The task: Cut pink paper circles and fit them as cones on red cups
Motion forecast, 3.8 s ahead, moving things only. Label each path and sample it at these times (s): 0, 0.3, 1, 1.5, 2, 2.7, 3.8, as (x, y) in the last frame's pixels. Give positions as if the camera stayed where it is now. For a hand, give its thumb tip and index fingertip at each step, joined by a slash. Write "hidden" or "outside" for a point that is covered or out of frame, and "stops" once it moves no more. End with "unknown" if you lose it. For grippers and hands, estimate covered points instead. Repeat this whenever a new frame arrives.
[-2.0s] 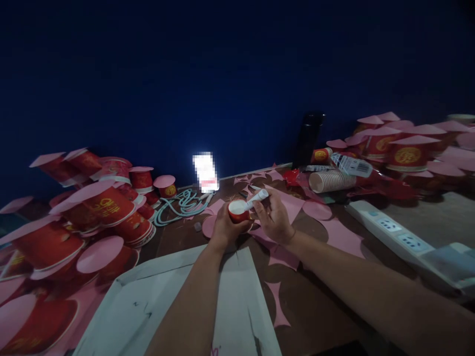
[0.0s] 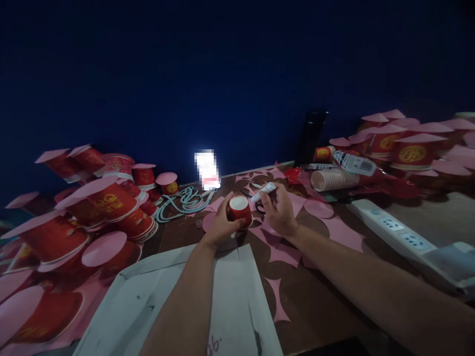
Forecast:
red paper cup: (240, 211) (239, 209) (239, 208) (241, 208) (240, 208) (237, 208) (229, 204)
left hand: (246, 220)/(235, 194) (247, 218)/(235, 199) (248, 220)/(237, 198) (247, 218)/(237, 198) (247, 218)/(237, 199) (244, 216)/(234, 196) (235, 206)/(219, 193)
right hand: (262, 194)/(264, 190) (260, 196)/(262, 190) (258, 197)/(260, 191) (259, 197)/(261, 192) (256, 200)/(258, 192) (256, 201)/(258, 192) (275, 182)/(276, 187)

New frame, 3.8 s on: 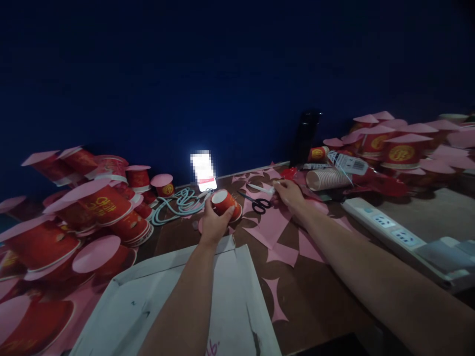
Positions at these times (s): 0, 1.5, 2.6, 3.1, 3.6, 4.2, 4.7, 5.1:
red paper cup: (226, 205) (177, 204) (233, 207) (236, 217) stops
pink paper cone: (202, 224) (209, 226) (244, 190) (237, 195) (231, 192) (230, 197) (234, 203) (234, 203)
left hand: (232, 206)/(215, 194) (194, 198)/(168, 196) (241, 217)/(224, 192) (218, 199)/(222, 205) unknown
right hand: (271, 182)/(272, 187) (213, 219)/(220, 217) (256, 191)/(257, 190) (252, 196)/(250, 194) (250, 200)/(247, 191) (248, 189)/(246, 196) (242, 191)/(248, 201) (241, 195)/(248, 202)

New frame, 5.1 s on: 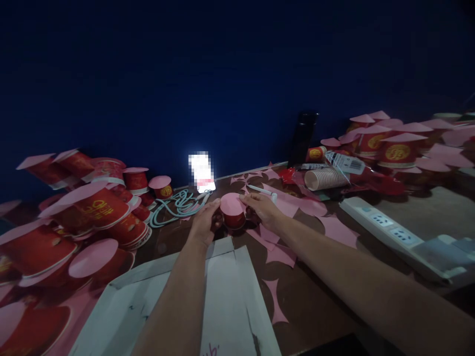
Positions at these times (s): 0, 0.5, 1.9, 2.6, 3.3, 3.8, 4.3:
left hand: (223, 200)/(220, 204) (226, 201)/(222, 205) (226, 203)/(222, 206) (227, 199)/(223, 202) (226, 200)/(222, 196) (224, 200)/(227, 198) (223, 199)/(227, 197)
right hand: (239, 196)/(246, 203) (239, 196)/(246, 204) (239, 194)/(245, 202) (234, 196)/(238, 199) (235, 196)/(231, 195) stops

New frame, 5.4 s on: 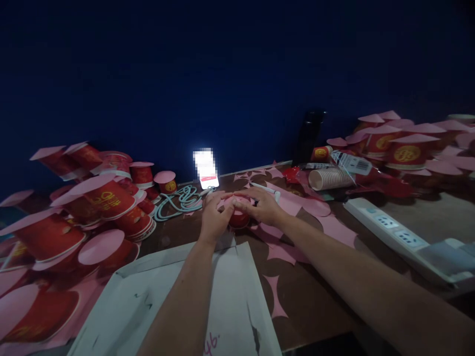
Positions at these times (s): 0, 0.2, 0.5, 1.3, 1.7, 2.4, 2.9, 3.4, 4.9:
left hand: (232, 201)/(231, 195) (232, 201)/(231, 195) (232, 201)/(231, 195) (222, 196)/(222, 187) (228, 200)/(225, 189) (226, 199)/(225, 191) (226, 199)/(224, 189) (226, 200)/(230, 189) (245, 220)/(221, 186)
right hand: (236, 203)/(233, 194) (237, 204)/(234, 194) (237, 205)/(234, 194) (248, 193)/(245, 181) (243, 198)/(244, 184) (246, 193)/(245, 183) (245, 193)/(243, 181) (241, 197)/(235, 189) (250, 194)/(249, 184)

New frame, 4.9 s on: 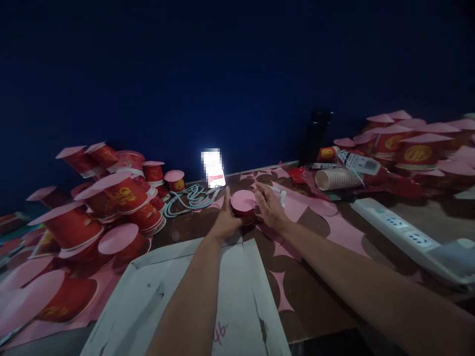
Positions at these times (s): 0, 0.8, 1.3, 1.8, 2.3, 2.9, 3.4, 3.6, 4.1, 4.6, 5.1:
red paper cup: (245, 215) (217, 201) (229, 186) (241, 174) stops
pink paper cone: (243, 201) (214, 190) (229, 174) (241, 165) stops
black-handled scissors: hidden hidden (268, 200) (268, 200) (268, 200) (268, 200) (268, 200) (268, 200) (268, 200) (281, 196) (276, 197)
left hand: (252, 217)/(228, 185) (227, 199)/(206, 193) (238, 186)/(222, 179) (241, 182)/(234, 173) (237, 196)/(237, 188) (250, 205)/(254, 202) (253, 209)/(258, 207) (255, 212)/(261, 210) (262, 217)/(267, 218) (272, 222)/(275, 219) (278, 222)/(282, 214)
right hand: (257, 192)/(255, 182) (254, 194)/(252, 188) (248, 203)/(250, 212) (246, 204)/(250, 212) (250, 200)/(251, 209) (282, 190)/(288, 189) (280, 196)/(282, 191) (277, 197)/(277, 196) (271, 203)/(276, 199) (282, 196)/(291, 194) (281, 196)/(287, 193)

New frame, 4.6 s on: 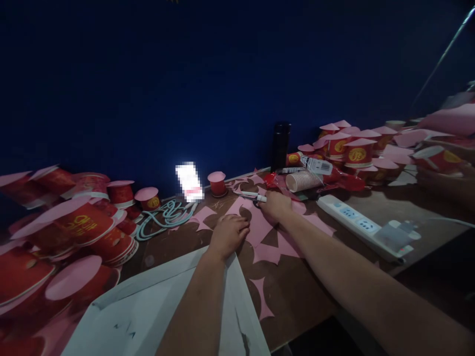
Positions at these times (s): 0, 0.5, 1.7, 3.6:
white glue tube: (260, 199) (258, 199) (269, 195) (233, 228)
pink paper sheet: (256, 223) (256, 223) (252, 221) (239, 221)
left hand: (249, 229)/(253, 226) (254, 229)/(258, 220) (227, 230)/(233, 235) (298, 181)/(299, 182)
right hand: (258, 203)/(266, 199) (257, 202)/(262, 199) (267, 198)/(272, 197) unknown

